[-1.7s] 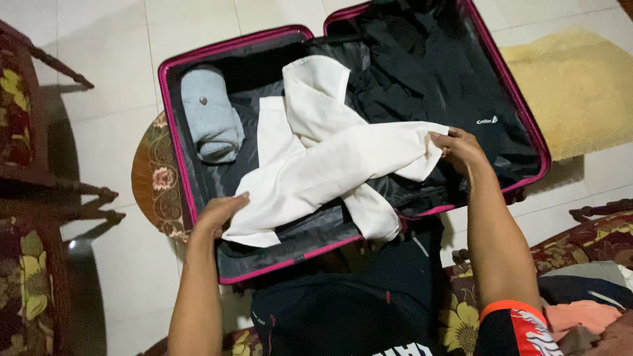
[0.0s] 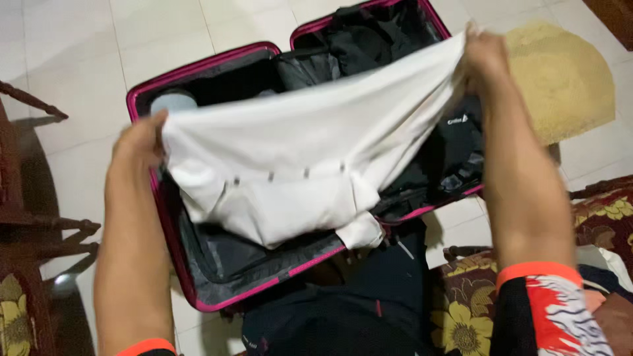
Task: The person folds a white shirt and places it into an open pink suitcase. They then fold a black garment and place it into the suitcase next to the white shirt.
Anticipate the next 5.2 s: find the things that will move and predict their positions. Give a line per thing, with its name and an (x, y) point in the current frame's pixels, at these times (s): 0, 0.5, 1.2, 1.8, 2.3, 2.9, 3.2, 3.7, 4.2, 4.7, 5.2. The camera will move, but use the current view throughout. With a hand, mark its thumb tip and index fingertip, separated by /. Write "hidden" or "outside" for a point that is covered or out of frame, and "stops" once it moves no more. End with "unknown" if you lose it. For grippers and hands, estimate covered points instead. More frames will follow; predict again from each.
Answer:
white shirt: (297, 158) (343, 52) (333, 130) (337, 150) (340, 154) (338, 153) (345, 148) (347, 146) (345, 141) (348, 145) (352, 150)
left hand: (164, 103)/(175, 112) (173, 31)/(184, 40) (217, 186)/(220, 191) (241, 223)/(236, 229) (267, 212)/(257, 206) (288, 195)/(302, 197) (286, 199)/(299, 194) (272, 188)/(286, 185) (270, 193)/(278, 190) (279, 205)/(267, 221) (262, 151)/(252, 156)
right hand: outside/(443, 12) outside (481, 141)/(480, 153) (476, 177)/(486, 179) (375, 95)/(385, 115) (345, 71)/(349, 77) (445, 150)/(439, 143) (449, 147)/(451, 149) (452, 156)/(459, 158) (438, 172)/(458, 157) (448, 109)/(453, 114)

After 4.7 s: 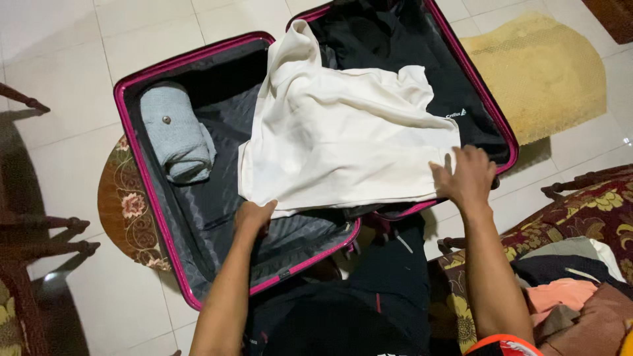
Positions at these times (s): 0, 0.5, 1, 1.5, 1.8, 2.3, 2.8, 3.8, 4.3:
white shirt: (344, 140) (349, 145) (348, 149) (359, 126) (355, 135) (359, 132) (362, 158) (359, 150) (337, 165)
left hand: (274, 202)/(263, 218) (256, 148)/(246, 153) (266, 101)/(246, 103) (251, 76)/(255, 82) (258, 79)/(256, 87) (238, 103)/(245, 92) (271, 164)/(261, 159) (266, 182)/(265, 179) (256, 187)/(254, 188)
right hand: (436, 168)/(455, 152) (446, 103)/(451, 108) (419, 85)/(431, 98) (476, 42)/(480, 33) (458, 74)/(459, 64) (492, 97)/(485, 85) (452, 127)/(448, 114) (282, 112)/(282, 110) (299, 58)/(296, 48)

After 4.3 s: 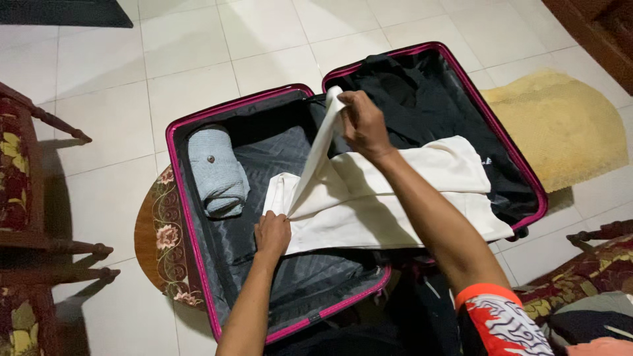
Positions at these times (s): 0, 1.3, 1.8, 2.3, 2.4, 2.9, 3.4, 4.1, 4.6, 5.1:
white shirt: (371, 203) (381, 201) (381, 195) (381, 190) (382, 192) (386, 192) (385, 194) (386, 198) (380, 196) (381, 196)
left hand: (287, 220)/(284, 221) (281, 216)/(278, 216) (301, 206)/(296, 197) (294, 206)/(292, 207) (287, 197)/(287, 197) (306, 180)/(292, 160) (314, 190)/(307, 186) (301, 183)/(293, 176) (309, 220)/(313, 251) (283, 220)/(274, 239)
right hand: (345, 106)/(343, 99) (456, 156)/(466, 134) (451, 154)/(458, 169) (443, 154)/(451, 154) (456, 152)/(459, 152) (455, 158)/(453, 142) (449, 142)/(454, 143) (439, 174)/(445, 153) (441, 175)/(446, 157) (443, 179)/(449, 165)

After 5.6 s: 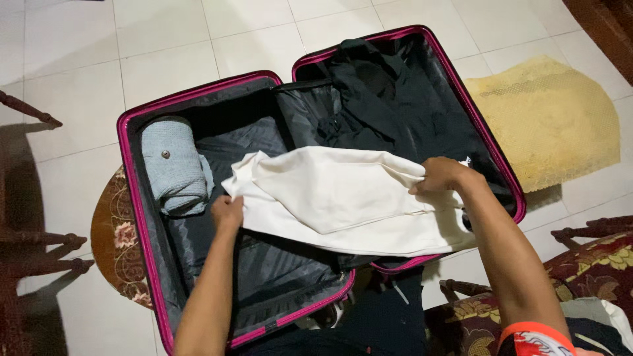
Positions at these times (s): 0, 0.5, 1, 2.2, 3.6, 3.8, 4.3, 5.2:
white shirt: (346, 200) (342, 201) (326, 196) (305, 191) (256, 227) (261, 222) (265, 220) (264, 213)
left hand: (241, 200)/(233, 205) (247, 213)/(253, 217) (220, 169)/(220, 167) (315, 220)/(334, 223) (244, 258)/(253, 253) (241, 261)/(235, 269) (216, 164)/(211, 158) (252, 167)/(242, 147)
right hand: (413, 197)/(424, 182) (417, 205)/(430, 191) (400, 204)/(410, 200) (356, 215)/(358, 213) (273, 252)/(273, 242) (287, 268)/(290, 262) (289, 269)/(291, 263) (295, 273)/(299, 268)

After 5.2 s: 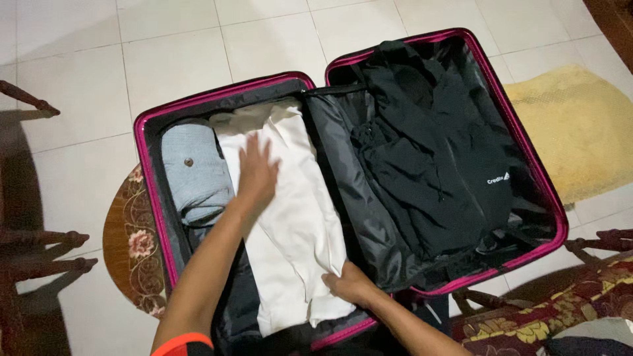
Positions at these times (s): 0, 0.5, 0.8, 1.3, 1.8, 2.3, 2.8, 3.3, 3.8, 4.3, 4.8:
white shirt: (292, 216) (286, 216) (280, 203) (277, 201) (276, 207) (277, 208) (273, 212) (277, 203) (275, 199) (272, 197) (272, 192)
left hand: (279, 166)/(268, 145) (269, 212)/(251, 207) (270, 267)/(251, 269) (269, 288)/(263, 283) (252, 273)/(261, 270) (251, 289)/(246, 272) (278, 315)/(278, 294) (274, 298)/(262, 294) (267, 305)/(247, 298) (244, 263)/(248, 258) (240, 273)/(234, 243)
right hand: (325, 278)/(326, 272) (321, 277)/(330, 269) (314, 271)/(324, 260) (309, 271)/(317, 263) (315, 276)/(330, 240) (322, 275)/(330, 243) (316, 323)/(301, 301) (312, 295)/(319, 291) (317, 277)/(333, 273) (324, 243)/(329, 236) (320, 232)/(326, 221)

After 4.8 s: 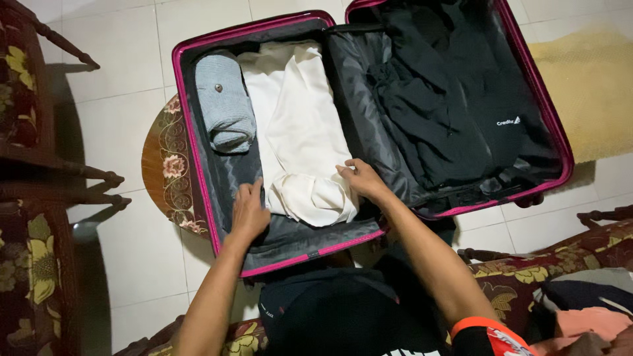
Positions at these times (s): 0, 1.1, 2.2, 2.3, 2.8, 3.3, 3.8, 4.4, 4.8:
left hand: (265, 207)/(261, 180) (285, 185)/(268, 179) (306, 204)/(298, 182) (312, 208)/(306, 181) (311, 179)/(308, 169) (314, 182)/(314, 174) (310, 184)/(309, 174) (312, 183)/(308, 175) (312, 182)/(304, 172)
right hand: (340, 170)/(345, 165) (339, 174)/(342, 153) (332, 207)/(326, 203) (332, 204)/(328, 201) (346, 206)/(342, 202) (326, 229)/(318, 225) (321, 239)/(317, 235) (322, 237)/(321, 232) (330, 197)/(333, 194)

